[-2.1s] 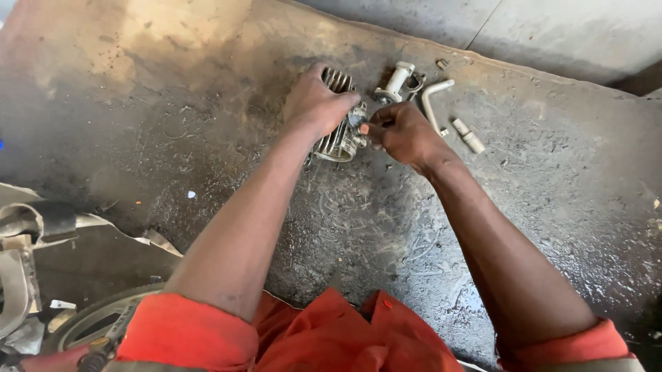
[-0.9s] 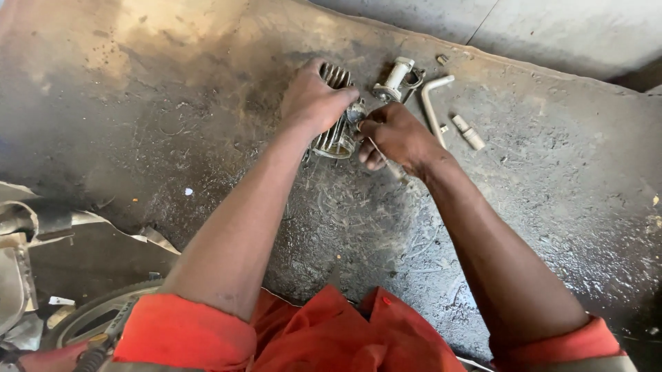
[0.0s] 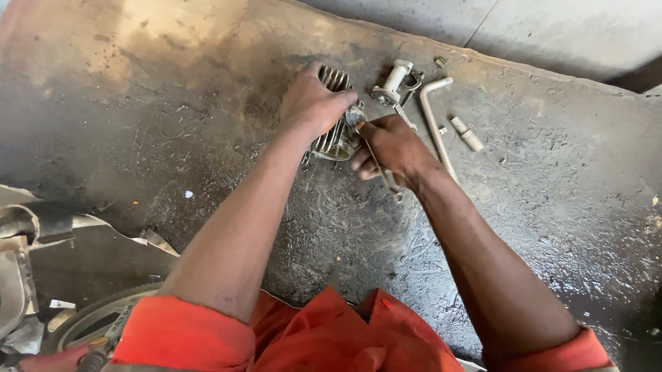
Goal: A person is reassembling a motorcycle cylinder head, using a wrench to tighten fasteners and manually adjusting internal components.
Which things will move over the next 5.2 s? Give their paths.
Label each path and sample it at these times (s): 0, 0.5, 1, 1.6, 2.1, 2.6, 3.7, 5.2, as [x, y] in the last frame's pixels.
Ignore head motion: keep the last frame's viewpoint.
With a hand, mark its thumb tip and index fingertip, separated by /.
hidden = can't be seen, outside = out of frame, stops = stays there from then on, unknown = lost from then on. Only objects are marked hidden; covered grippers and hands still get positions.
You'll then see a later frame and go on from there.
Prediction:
small metal ring wrench: [378, 163] [383, 127] [371, 165] [381, 128] [366, 163] [377, 124] [378, 125] [382, 126]
right hand: [356, 126]/[351, 150] [359, 127]/[360, 138] [360, 126]/[348, 140] [357, 130]/[363, 122] [364, 126]/[354, 140] [356, 126]/[361, 129] stops

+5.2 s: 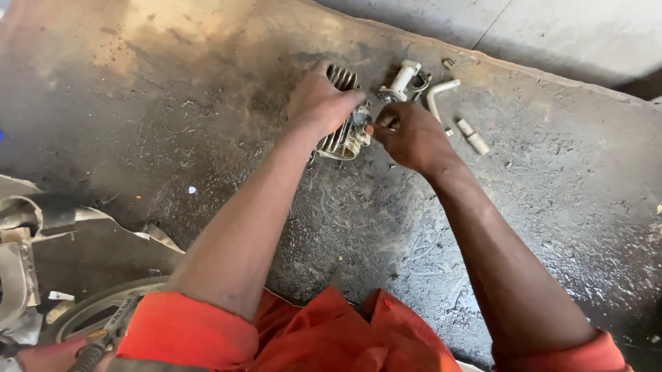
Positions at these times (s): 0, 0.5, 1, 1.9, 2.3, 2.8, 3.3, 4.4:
small metal ring wrench: [390, 127] [373, 169] hidden hidden [367, 173] [352, 162] [392, 127] [388, 129]
right hand: [364, 129]/[370, 132] [363, 129]/[362, 149] [366, 130]/[367, 148] [369, 132]/[363, 142] [366, 133]/[361, 149] [366, 124]/[355, 137] [368, 131]/[370, 134] [371, 131]/[365, 134]

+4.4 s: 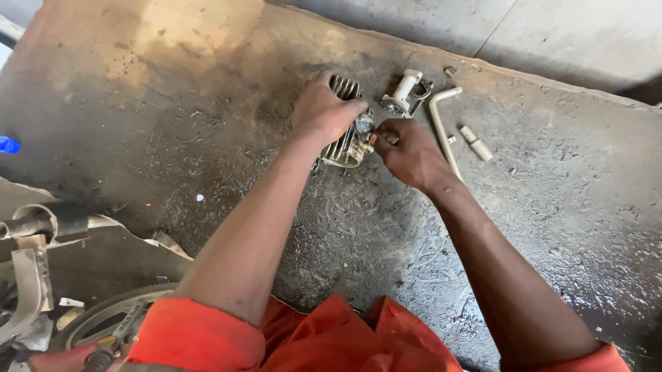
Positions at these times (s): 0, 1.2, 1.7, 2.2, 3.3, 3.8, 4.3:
small metal ring wrench: [390, 137] [366, 175] [391, 133] [363, 174] [364, 173] [379, 175] [383, 169]

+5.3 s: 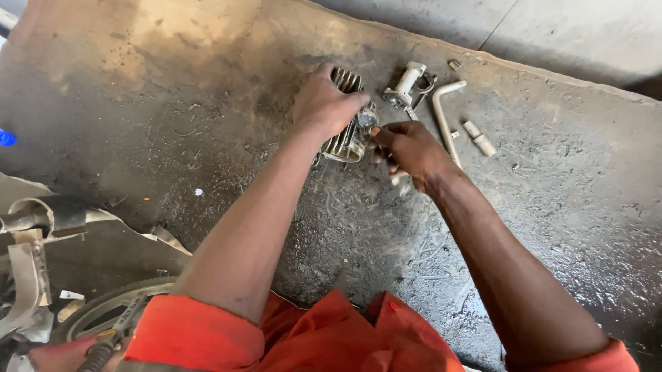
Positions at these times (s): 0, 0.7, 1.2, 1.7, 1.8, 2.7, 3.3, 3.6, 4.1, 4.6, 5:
small metal ring wrench: [390, 162] [363, 165] [368, 165] [392, 128] [386, 167] [379, 170] [393, 125] [375, 173] [367, 172] [384, 167] [368, 166]
right hand: [375, 133]/[368, 149] [373, 131]/[369, 135] [374, 129]/[372, 136] [370, 130]/[371, 140] [375, 131]/[373, 148] [374, 133]/[366, 149] [368, 132]/[374, 127] [373, 132]/[367, 148] [375, 131]/[367, 136] [374, 134]/[371, 151] [377, 130]/[372, 133]

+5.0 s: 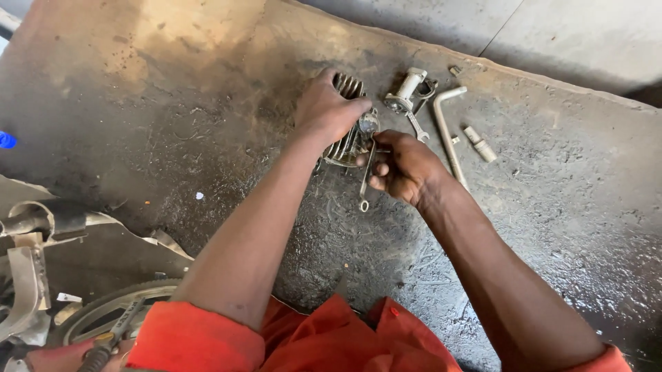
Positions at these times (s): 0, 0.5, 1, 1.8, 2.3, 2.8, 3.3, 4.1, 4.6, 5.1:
small metal ring wrench: [368, 173] [388, 125] [374, 177] [359, 163] [377, 179] [350, 167] [396, 136] [393, 143] [369, 176] [387, 179]
left hand: [370, 109]/[341, 77] [373, 102]/[341, 80] [375, 103]/[337, 76] [372, 104]/[347, 87] [378, 99]/[339, 76] [374, 101]/[343, 82] [376, 107]/[349, 88] [375, 106]/[346, 85] [373, 105]/[341, 81] [375, 103]/[341, 78]
right hand: [378, 136]/[372, 140] [370, 132]/[372, 135] [378, 138]/[366, 155] [376, 137]/[368, 142] [380, 136]/[369, 152] [376, 134]/[365, 144] [374, 138]/[376, 146] [371, 135]/[373, 135] [380, 134]/[373, 146] [370, 133]/[365, 152]

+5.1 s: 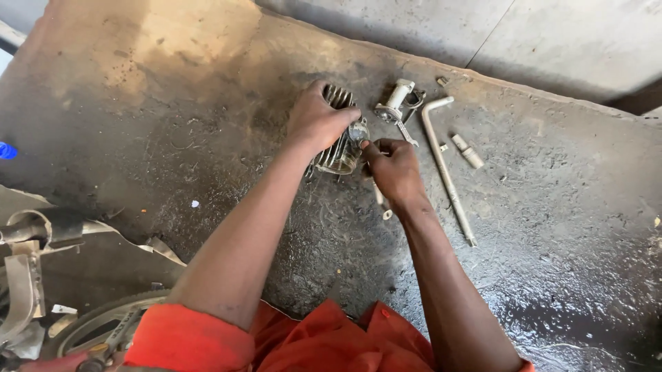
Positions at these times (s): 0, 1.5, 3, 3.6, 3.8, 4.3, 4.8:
small metal ring wrench: [376, 186] [365, 182] [384, 151] [353, 179] [383, 151] [345, 182] [345, 180]

